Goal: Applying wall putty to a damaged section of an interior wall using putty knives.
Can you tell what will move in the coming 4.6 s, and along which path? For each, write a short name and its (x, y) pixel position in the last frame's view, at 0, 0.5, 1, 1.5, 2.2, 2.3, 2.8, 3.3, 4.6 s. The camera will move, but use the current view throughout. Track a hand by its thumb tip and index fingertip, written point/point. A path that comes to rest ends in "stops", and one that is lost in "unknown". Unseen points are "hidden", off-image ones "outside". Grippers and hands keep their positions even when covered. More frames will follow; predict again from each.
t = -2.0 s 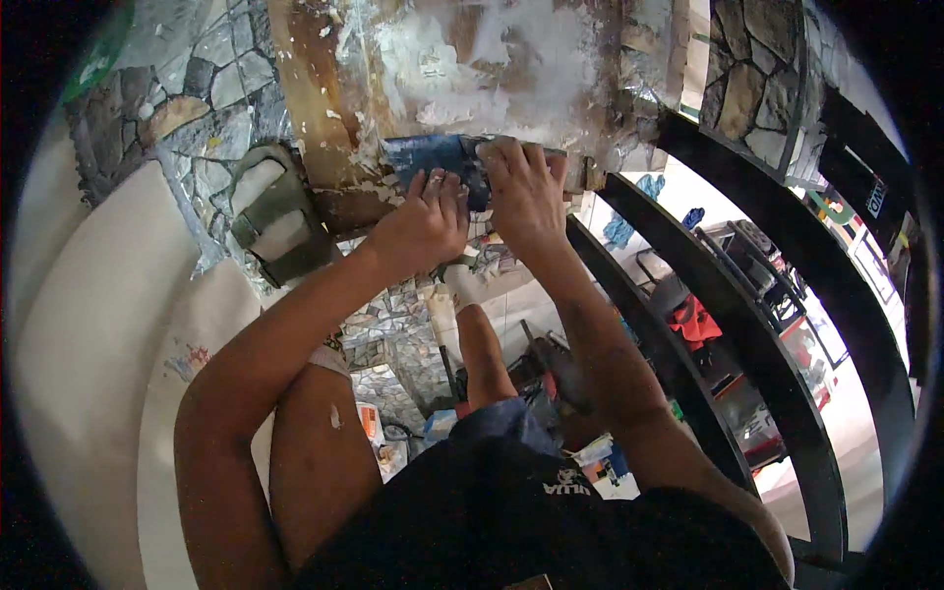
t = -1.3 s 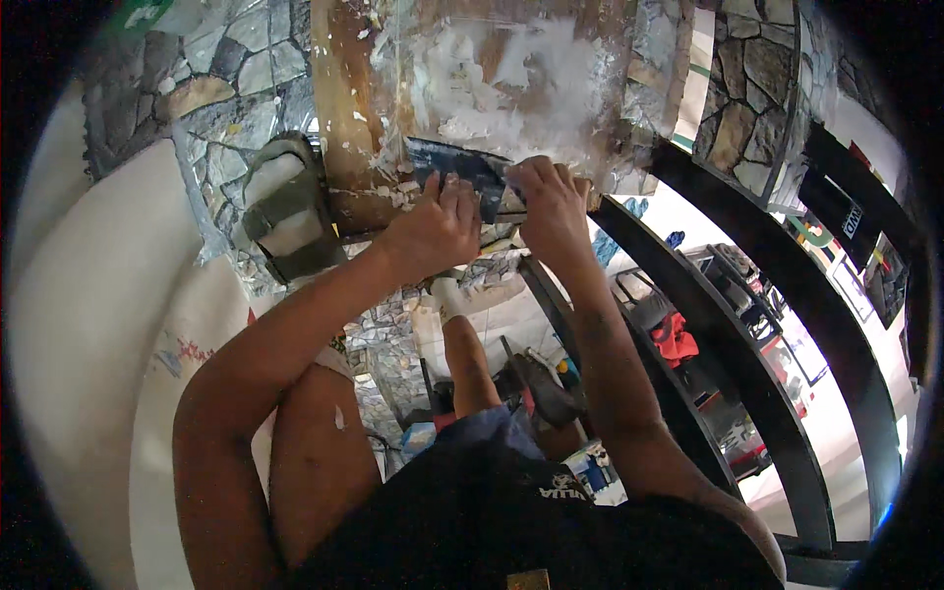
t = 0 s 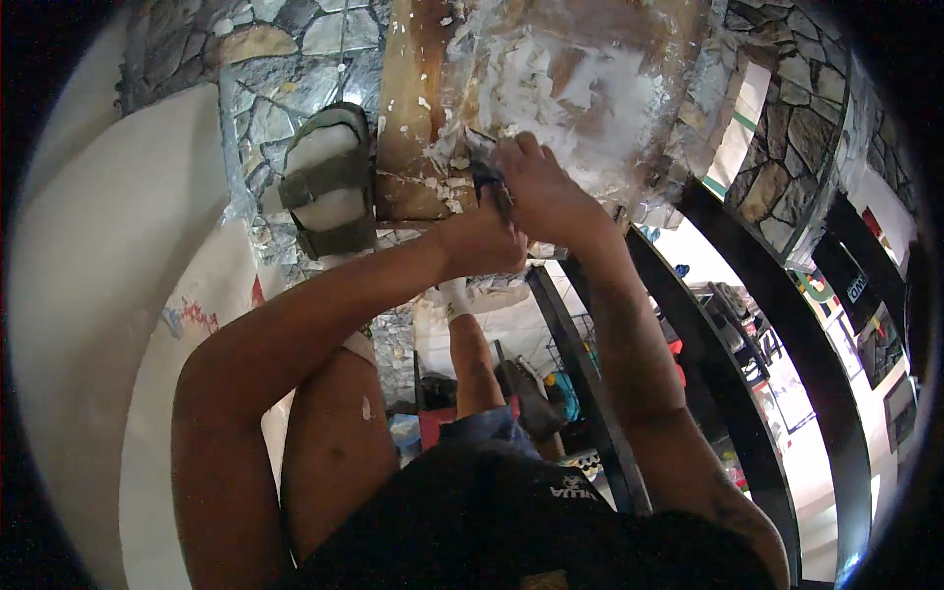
blue steel putty knife: (485, 173) (480, 177) (485, 179) (479, 178) (492, 166) (516, 178) (561, 160) (588, 125) (482, 100)
dark steel putty knife: (482, 143) (475, 145) (481, 145) (476, 145) (531, 147) (542, 148) (587, 175) (568, 162) (574, 192)
left hand: (502, 241)/(503, 224) (496, 236)/(497, 231) (498, 243)/(506, 228) (496, 239)/(500, 230) (506, 236)/(518, 215) (512, 227)/(522, 206) (508, 195)/(531, 116) (524, 182)/(577, 118) (459, 120)/(464, 52)
right hand: (513, 190)/(508, 157) (502, 190)/(498, 151) (499, 193)/(504, 153) (503, 187)/(500, 152) (517, 172)/(509, 139) (553, 167)/(553, 124) (590, 198)/(623, 156) (550, 185)/(574, 141) (605, 236)/(601, 205)

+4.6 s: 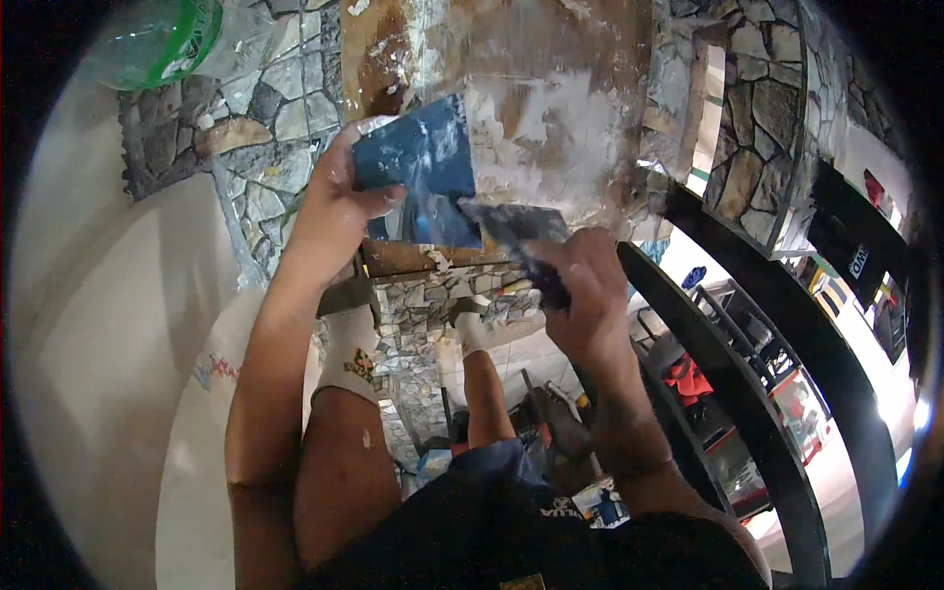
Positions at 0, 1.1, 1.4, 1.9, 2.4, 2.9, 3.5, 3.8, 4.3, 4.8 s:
blue steel putty knife: (420, 170) (442, 203) (432, 176) (434, 172) (458, 182) (473, 200) (488, 204) (509, 180) (513, 157) (463, 130)
dark steel putty knife: (519, 236) (509, 172) (577, 222) (506, 225) (640, 255) (562, 234) (579, 141) (570, 174) (565, 165) (636, 175)
left hand: (403, 193)/(396, 128) (415, 211)/(419, 144) (410, 202)/(401, 136) (417, 199)/(411, 140) (411, 223)/(414, 227) (443, 262)/(427, 274) (442, 238)/(449, 240) (471, 234)/(477, 206) (469, 204)/(479, 180) (440, 159)/(422, 129)
right hand: (559, 271)/(544, 244) (540, 197)/(518, 153) (592, 244)/(574, 207) (552, 270)/(506, 221) (647, 264)/(661, 262) (596, 258)/(573, 229) (623, 178)/(614, 158) (564, 225)/(574, 222) (557, 227)/(564, 211) (638, 199)/(647, 176)

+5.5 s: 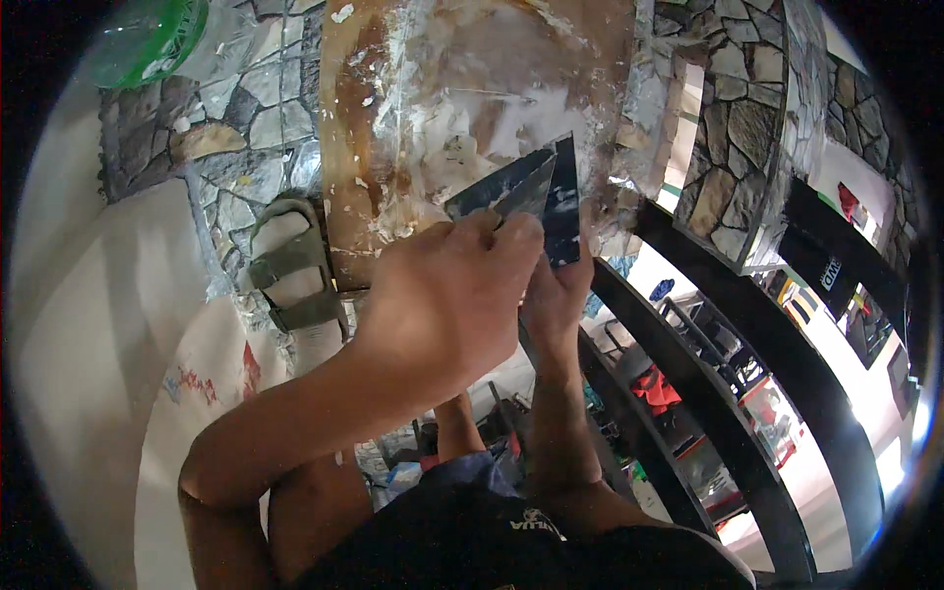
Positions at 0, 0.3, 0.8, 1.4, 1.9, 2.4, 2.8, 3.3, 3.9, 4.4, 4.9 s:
blue steel putty knife: (527, 195) (508, 161) (525, 179) (517, 214) (498, 181) (419, 179) (438, 225) (398, 332) (391, 322) (393, 319) (396, 315)
dark steel putty knife: (549, 199) (534, 215) (544, 202) (535, 174) (545, 183) (556, 225) (537, 176) (478, 237) (464, 161) (472, 117) (497, 101)
left hand: (493, 277)/(514, 237) (478, 247)/(495, 208) (493, 254)/(510, 221) (480, 299)/(509, 258) (482, 258)/(490, 237) (440, 259)/(430, 252) (401, 258)/(404, 262) (386, 313)/(387, 275) (387, 312)/(390, 285) (389, 302)/(393, 273) (392, 304)/(391, 276)
right hand: (525, 237)/(541, 207) (504, 249)/(521, 215) (514, 234)/(536, 201) (527, 224)/(534, 200) (504, 240)/(520, 211) (568, 272)/(583, 229) (570, 217)/(564, 195) (484, 278)/(479, 271) (486, 180)/(480, 158) (509, 135)/(492, 103) (532, 111)/(516, 84)

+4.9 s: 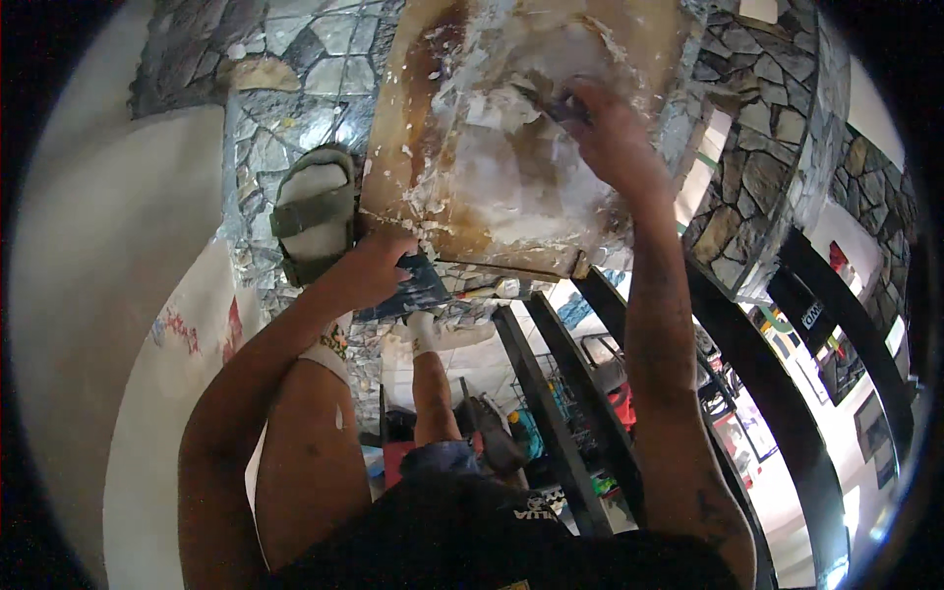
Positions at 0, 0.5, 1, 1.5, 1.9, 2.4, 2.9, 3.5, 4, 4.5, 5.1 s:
blue steel putty knife: (410, 288) (474, 134) (559, 62) (502, 63) (452, 70) (422, 178) (422, 176) (428, 177) (429, 177) (434, 180) (436, 181)
dark steel putty knife: (553, 106) (575, 140) (576, 136) (544, 133) (528, 131) (559, 117) (548, 104) (537, 104) (503, 120) (594, 69) (548, 97)
left hand: (407, 276)/(412, 249) (450, 142)/(430, 127) (554, 66)/(555, 35) (481, 46)/(463, 8) (416, 63)/(404, 64) (403, 173)/(414, 146) (406, 175)/(415, 147) (410, 168)/(419, 149) (409, 168)/(412, 156) (412, 170)/(411, 160) (418, 171)/(421, 160)
right hand: (582, 122)/(574, 96) (596, 167)/(590, 155) (603, 175)/(597, 149) (564, 166)/(548, 133) (558, 157)/(534, 131) (562, 148)/(541, 126) (577, 117)/(553, 102) (553, 120)/(534, 100) (519, 135)/(500, 121) (626, 100)/(596, 70) (548, 128)/(536, 97)

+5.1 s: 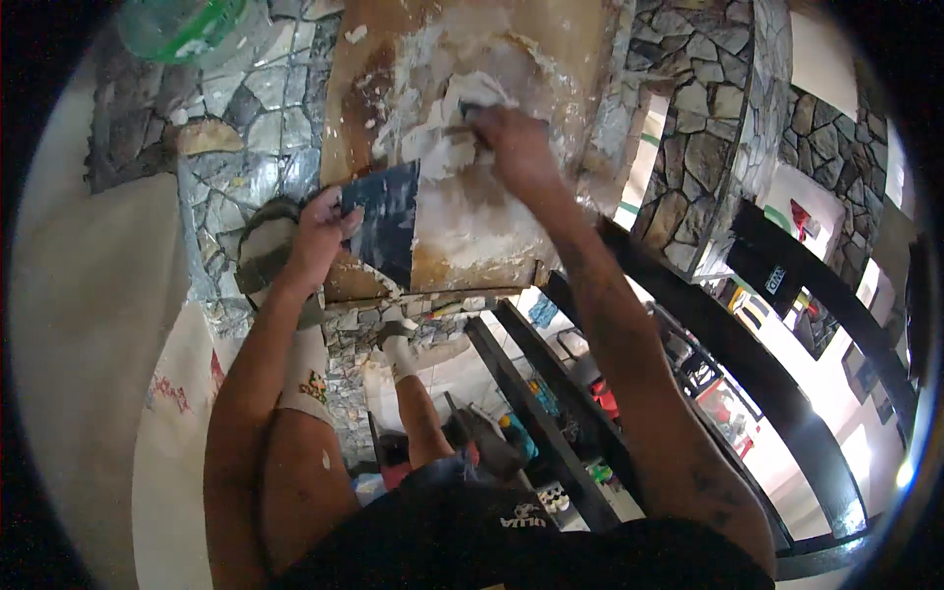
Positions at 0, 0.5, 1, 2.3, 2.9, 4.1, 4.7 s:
blue steel putty knife: (383, 218) (391, 229) (398, 236) (398, 237) stops
dark steel putty knife: (479, 118) (469, 141) (509, 79) (468, 67) (462, 157) (499, 88) (450, 154)
left hand: (365, 212)/(366, 201) (364, 215)/(361, 200) (374, 225)/(371, 206) (371, 227)/(362, 207) (374, 230)/(367, 207) stops
right hand: (483, 149)/(468, 121) (485, 164)/(461, 143) (532, 100)/(514, 75) (474, 89)/(466, 65) (450, 185)/(442, 176) (511, 90)/(523, 70) (468, 166)/(483, 141)

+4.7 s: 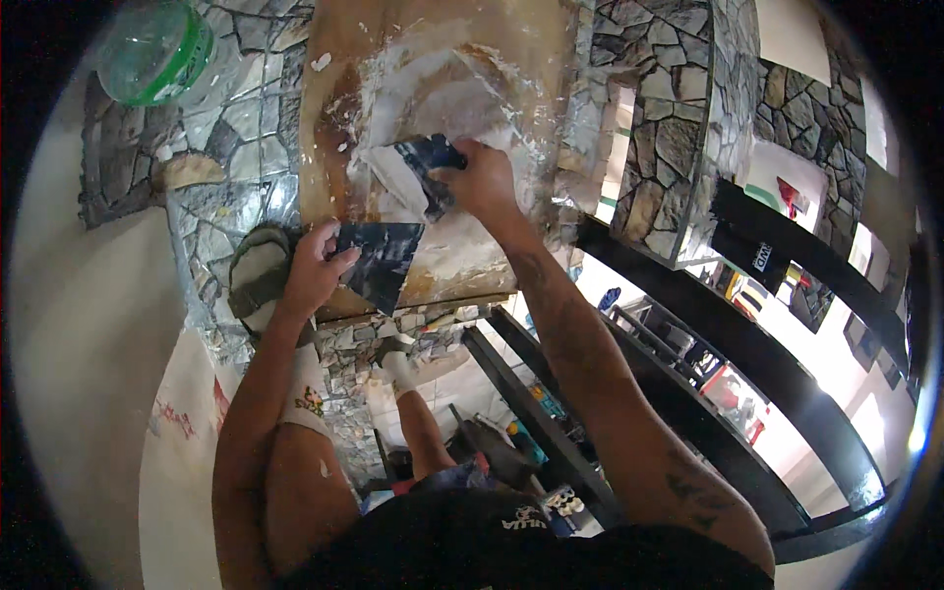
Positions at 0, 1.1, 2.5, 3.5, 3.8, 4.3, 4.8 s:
blue steel putty knife: (381, 260) (477, 136) (441, 164) (475, 118) (407, 85) (508, 129) (412, 116)
dark steel putty knife: (423, 168) (497, 134) (487, 199) (512, 141) (559, 170) (523, 149) (539, 216)
left hand: (354, 253)/(341, 231) (477, 126)/(471, 108) (457, 261)/(457, 253) (474, 113)/(470, 94) (393, 75)/(374, 64) (482, 180)/(482, 145) (396, 103)/(377, 94)
right hand: (441, 177)/(454, 152) (488, 165)/(498, 152) (526, 237)/(513, 213) (537, 179)/(532, 176) (571, 180)/(587, 165) (507, 167)/(531, 146) (550, 239)/(563, 203)

